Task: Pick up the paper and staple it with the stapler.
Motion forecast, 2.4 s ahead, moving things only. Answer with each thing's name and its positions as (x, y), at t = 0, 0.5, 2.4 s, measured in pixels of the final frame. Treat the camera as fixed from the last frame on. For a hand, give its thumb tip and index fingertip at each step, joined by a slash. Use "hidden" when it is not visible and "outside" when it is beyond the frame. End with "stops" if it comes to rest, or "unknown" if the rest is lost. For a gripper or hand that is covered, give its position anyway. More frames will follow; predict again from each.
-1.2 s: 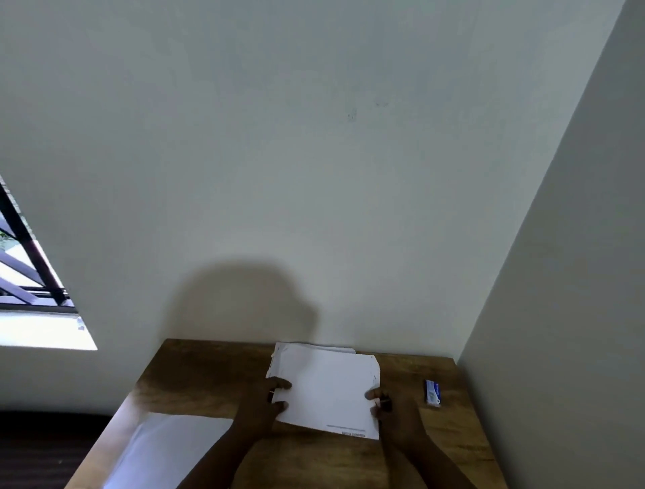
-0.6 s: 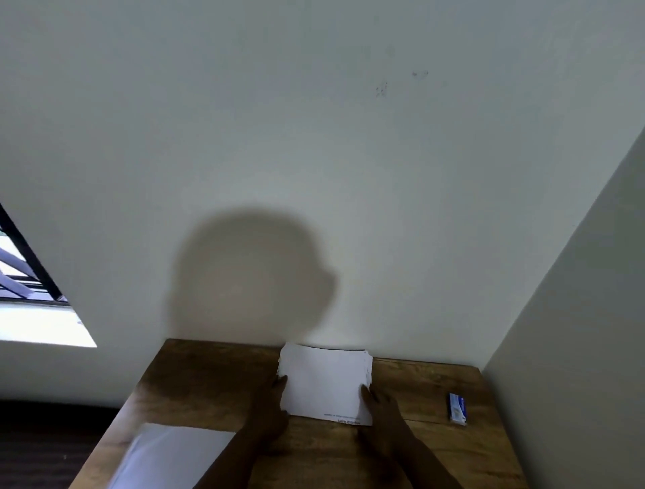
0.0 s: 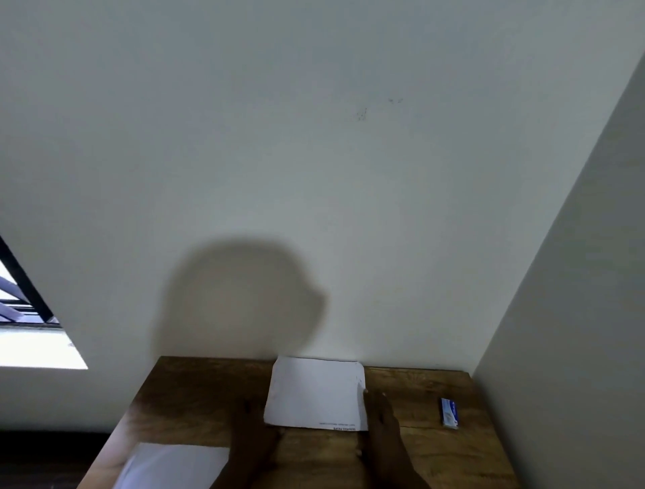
left hand: (284, 423)/(261, 395) outside/(297, 467) (426, 420)/(426, 403)
right hand: (355, 447)/(373, 384) outside (437, 419)/(445, 405)

